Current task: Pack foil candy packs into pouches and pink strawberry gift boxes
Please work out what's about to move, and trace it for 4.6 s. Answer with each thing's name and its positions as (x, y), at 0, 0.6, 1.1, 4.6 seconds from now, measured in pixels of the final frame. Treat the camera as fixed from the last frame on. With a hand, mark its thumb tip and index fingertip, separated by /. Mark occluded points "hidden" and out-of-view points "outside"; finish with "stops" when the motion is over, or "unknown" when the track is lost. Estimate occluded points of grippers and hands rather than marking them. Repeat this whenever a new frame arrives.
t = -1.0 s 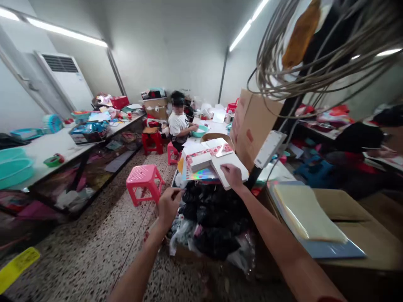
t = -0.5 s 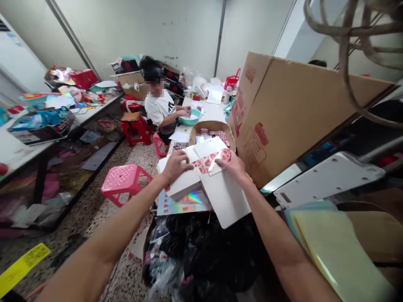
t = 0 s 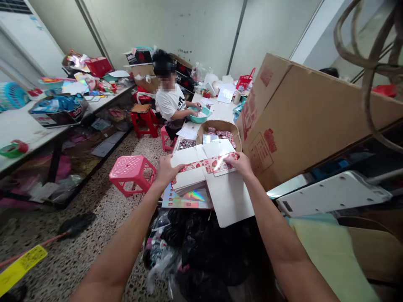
pink strawberry gift box blank: (211, 168) (213, 168) (210, 167) (142, 230)
left hand: (184, 165)/(172, 156) (200, 165)/(202, 169) (197, 159)/(196, 164) (127, 229)/(128, 233)
right hand: (224, 160)/(232, 157) (217, 159)/(224, 153) (217, 159)/(224, 152) (141, 226)/(149, 226)

